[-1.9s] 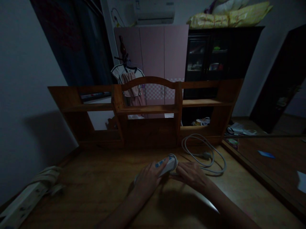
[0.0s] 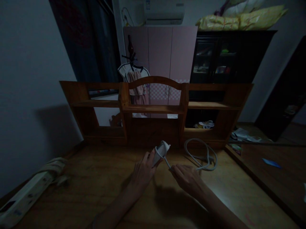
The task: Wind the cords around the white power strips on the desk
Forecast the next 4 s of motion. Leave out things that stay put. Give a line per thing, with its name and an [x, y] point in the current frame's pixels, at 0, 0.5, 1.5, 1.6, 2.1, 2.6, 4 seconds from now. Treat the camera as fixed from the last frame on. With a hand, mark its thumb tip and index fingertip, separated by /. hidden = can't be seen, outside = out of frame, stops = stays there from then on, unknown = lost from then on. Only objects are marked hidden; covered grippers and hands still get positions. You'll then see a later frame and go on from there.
white power strip with blue sockets and grey cord: [156, 158] [164, 170] [166, 165] [159, 159] [150, 157] [161, 167] [149, 153]
left hand: [159, 161]/[156, 150] [166, 176]/[174, 167] [166, 173]/[168, 157] [160, 164]/[159, 149] [152, 161]/[153, 146] [161, 170]/[168, 161] [152, 155]/[148, 142]
right hand: [174, 172]/[174, 175] [176, 175]/[180, 179] [178, 166]/[177, 167] [177, 166]/[176, 168] [171, 180]/[169, 180] [178, 170]/[176, 165] [182, 167]/[175, 163]

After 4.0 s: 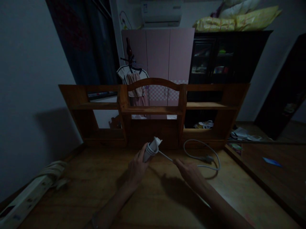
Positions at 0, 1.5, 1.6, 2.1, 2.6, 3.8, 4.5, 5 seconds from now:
white power strip with blue sockets and grey cord: [149, 154] [162, 177] [166, 180] [170, 186] [159, 164] [153, 170] [158, 162] [157, 165]
left hand: [151, 156]/[147, 143] [168, 188]/[167, 171] [171, 194]/[169, 176] [173, 195]/[172, 176] [165, 171]/[159, 157] [157, 157]/[160, 166] [165, 183]/[160, 157] [157, 169]/[157, 158]
right hand: [182, 168]/[174, 163] [179, 175]/[183, 170] [180, 174]/[186, 170] [176, 172]/[179, 177] [174, 169]/[173, 172] [175, 174]/[170, 169] [170, 183]/[169, 179] [169, 180]/[167, 180]

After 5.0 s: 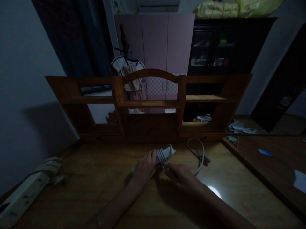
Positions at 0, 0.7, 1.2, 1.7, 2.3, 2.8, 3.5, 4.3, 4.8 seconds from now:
white power strip with blue sockets and grey cord: [155, 158] [161, 166] [171, 180] [170, 178] [150, 153] [151, 163] [159, 156] [156, 160] [162, 169]
left hand: [156, 163]/[156, 152] [159, 166]/[164, 159] [169, 176]/[173, 171] [165, 175]/[171, 167] [157, 154]/[152, 152] [153, 151]/[158, 160] [161, 163]/[155, 152] [156, 164]/[157, 154] [164, 177]/[164, 163]
right hand: [168, 173]/[166, 173] [177, 167]/[179, 163] [177, 167]/[178, 167] [175, 164]/[175, 168] [173, 162]/[172, 162] [173, 164]/[172, 162] [171, 169]/[168, 167] [172, 170]/[176, 168] [175, 168]/[178, 167]

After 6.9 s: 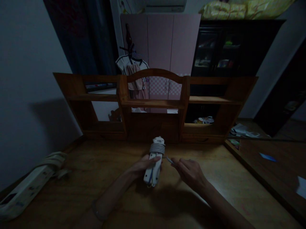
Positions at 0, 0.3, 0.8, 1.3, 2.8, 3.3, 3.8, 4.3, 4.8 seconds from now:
white power strip with blue sockets and grey cord: [154, 162] [161, 167] [169, 167] [171, 172] [161, 156] [157, 151] [158, 159] [163, 162] [164, 162]
left hand: [160, 158]/[161, 162] [167, 172]/[167, 160] [171, 179]/[171, 155] unknown
right hand: [175, 167]/[171, 162] [177, 171]/[170, 163] [180, 172]/[175, 169] [177, 175]/[175, 172] [173, 161]/[170, 158] [172, 168]/[170, 161] [172, 173]/[169, 167] [175, 168]/[175, 165] [175, 166]/[175, 164]

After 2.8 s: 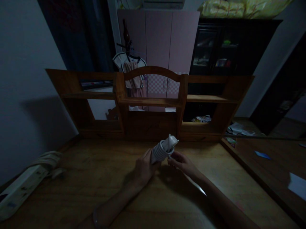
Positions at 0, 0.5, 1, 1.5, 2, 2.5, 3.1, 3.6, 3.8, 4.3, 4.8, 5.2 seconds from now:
white power strip with blue sockets and grey cord: [158, 154] [155, 150] [155, 157] [160, 161] [161, 160] [157, 159] [164, 162] [160, 156] [161, 154] [168, 153] [172, 154] [166, 158]
left hand: [158, 161]/[156, 151] [158, 156]/[153, 151] [160, 154]/[160, 159] [162, 157]/[163, 162] [165, 162]/[164, 163] [160, 153]/[161, 160] [156, 161]/[170, 165] [158, 155]/[164, 153] [154, 153]/[167, 154] [159, 158]/[161, 153] unknown
right hand: [170, 159]/[167, 156] [169, 166]/[167, 160] [169, 171]/[166, 165] [172, 166]/[172, 163] [172, 164]/[172, 162] [171, 165]/[169, 159] [175, 162]/[170, 155] [162, 172]/[169, 146] [160, 177]/[171, 148] [170, 164]/[171, 148] [177, 155]/[171, 154] [170, 163]/[168, 153]

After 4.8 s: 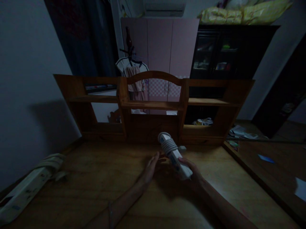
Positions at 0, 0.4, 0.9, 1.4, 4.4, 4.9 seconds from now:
white power strip with blue sockets and grey cord: [175, 157] [169, 161] [169, 161] [170, 163] [234, 165] [234, 165]
cream-white power strip with cream cord: [28, 188] [28, 188] [28, 188] [28, 188] [28, 188] [90, 173]
right hand: [180, 158]/[174, 157] [173, 167]/[170, 157] [174, 166]/[170, 159] [174, 165]/[168, 165] [249, 168]/[243, 160] unknown

